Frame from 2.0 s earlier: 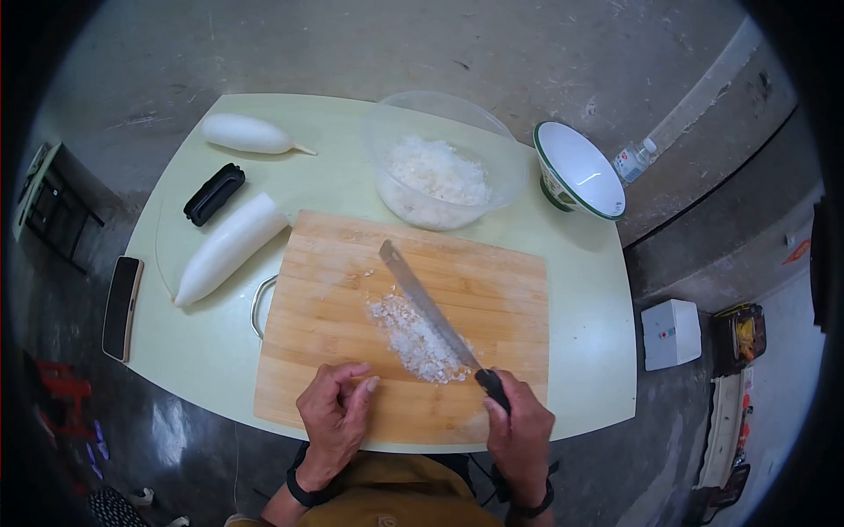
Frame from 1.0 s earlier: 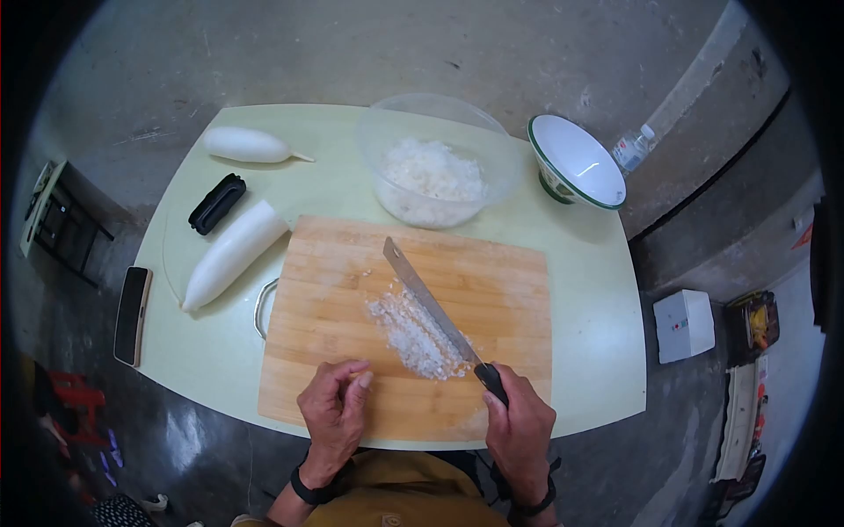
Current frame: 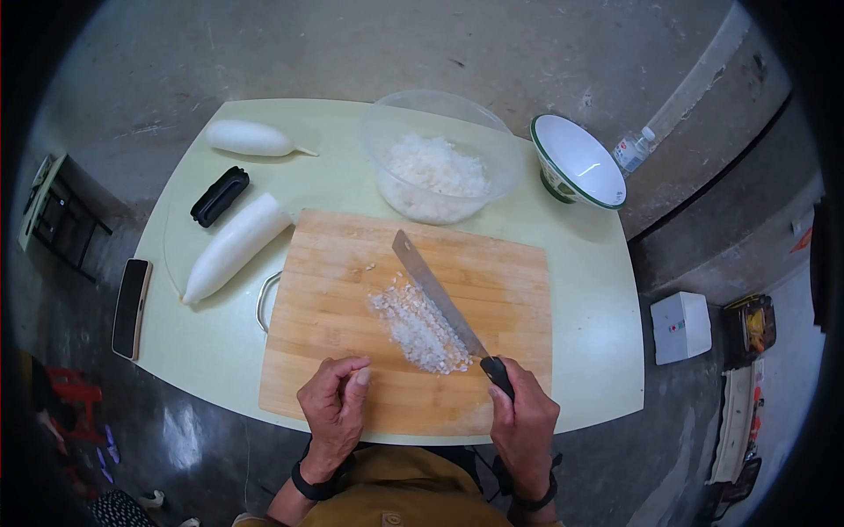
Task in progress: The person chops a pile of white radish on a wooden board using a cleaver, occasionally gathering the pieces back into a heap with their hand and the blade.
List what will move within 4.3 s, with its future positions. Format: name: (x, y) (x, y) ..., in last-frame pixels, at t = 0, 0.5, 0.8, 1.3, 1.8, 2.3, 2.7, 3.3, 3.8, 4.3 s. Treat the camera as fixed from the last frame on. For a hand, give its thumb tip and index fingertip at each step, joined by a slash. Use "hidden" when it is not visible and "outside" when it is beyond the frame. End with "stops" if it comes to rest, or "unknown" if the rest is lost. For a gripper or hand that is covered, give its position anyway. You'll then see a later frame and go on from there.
black-handled kitchen knife: (454, 318) (453, 320) (452, 323) (439, 329) (446, 323) (437, 328) (445, 320) (443, 324) (432, 331) (435, 330)
right hand: (490, 385)/(502, 358) (489, 386)/(500, 358) (491, 387)/(500, 359) (479, 397)/(489, 366) (484, 389)/(495, 361) (480, 391)/(488, 363) (488, 388)/(497, 361) (484, 388)/(493, 360) (474, 397)/(484, 365) (478, 395)/(486, 365)

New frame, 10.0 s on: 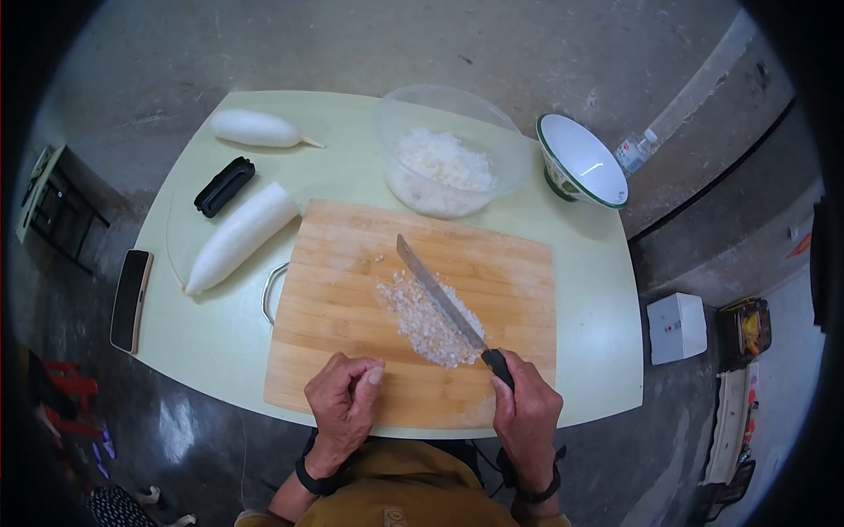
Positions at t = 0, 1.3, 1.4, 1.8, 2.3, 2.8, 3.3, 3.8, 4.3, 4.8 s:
black-handled kitchen knife: (455, 315) (439, 326) (437, 323) (433, 326) (439, 321) (407, 351) (402, 345) (457, 313) stops
left hand: (378, 367)/(375, 367) (379, 368)/(376, 368) (377, 368)/(374, 368) (377, 368)/(374, 368) (367, 373)/(370, 370) (246, 381)/(276, 372) (239, 375)/(268, 370) (324, 352)/(348, 360) (341, 357)/(360, 370) (346, 358)/(362, 371)
right hand: (496, 378)/(504, 351) (482, 390)/(490, 359) (481, 391)/(492, 359) (476, 391)/(487, 360) (481, 385)/(490, 355) (465, 409)/(470, 378) (459, 401)/(461, 371) (498, 378)/(507, 351) stops

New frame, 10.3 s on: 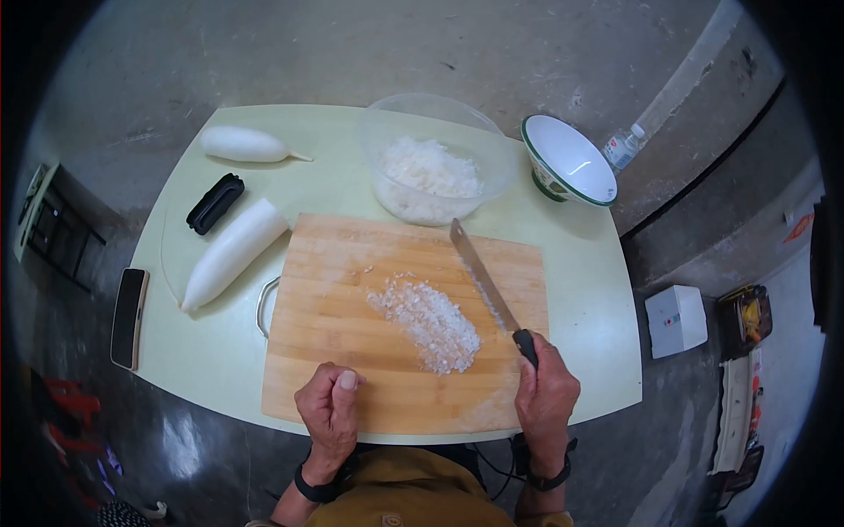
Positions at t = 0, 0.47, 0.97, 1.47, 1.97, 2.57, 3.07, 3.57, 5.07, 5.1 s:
black-handled kitchen knife: (496, 298) (496, 308) (474, 349) (517, 340) (510, 334) (493, 338) (491, 396) (469, 350) (441, 321) (444, 321)
left hand: (347, 372)/(355, 383) (344, 372)/(353, 384) (344, 372)/(352, 383) (344, 372)/(351, 383) (344, 373)/(351, 384) (340, 372)/(348, 383) (299, 374)/(319, 386) (305, 370)/(321, 384) (331, 371)/(342, 384) (330, 370)/(342, 384)
right hand: (525, 359)/(533, 332) (525, 372)/(534, 346) (484, 422)/(502, 387) (515, 408)/(533, 377) (507, 405)/(527, 372) (554, 389)/(558, 363) (557, 392)/(543, 375) (533, 322)/(516, 310) (478, 388)/(484, 360) (478, 388)/(484, 360)

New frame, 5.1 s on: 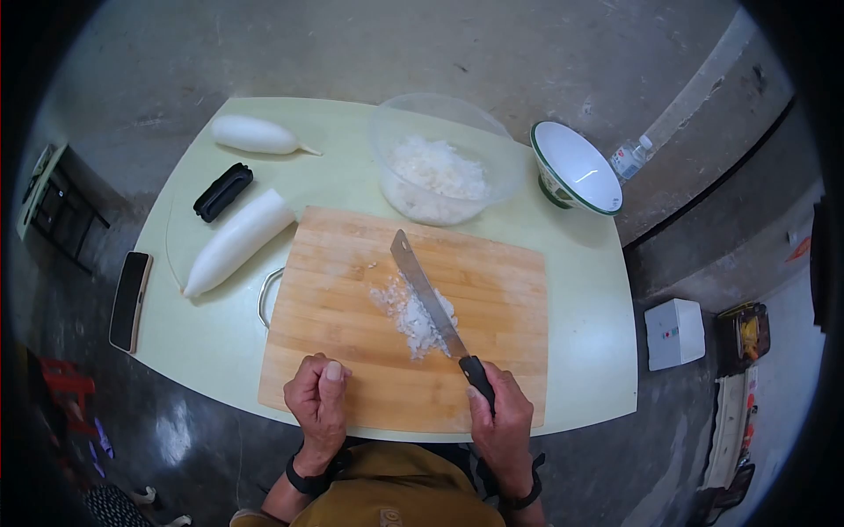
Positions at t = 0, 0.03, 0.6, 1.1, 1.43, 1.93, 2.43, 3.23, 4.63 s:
black-handled kitchen knife: (442, 320) (445, 320) (445, 317) (443, 316) (449, 311) (440, 314) (449, 312) (522, 311) (448, 325)
right hand: (475, 388)/(482, 360) (475, 388)/(482, 361) (476, 388)/(483, 359) (475, 385)/(481, 357) (475, 383)/(483, 354) (471, 385)/(476, 356) (475, 383)/(483, 354) (534, 376)/(544, 352) (487, 395)/(496, 363)

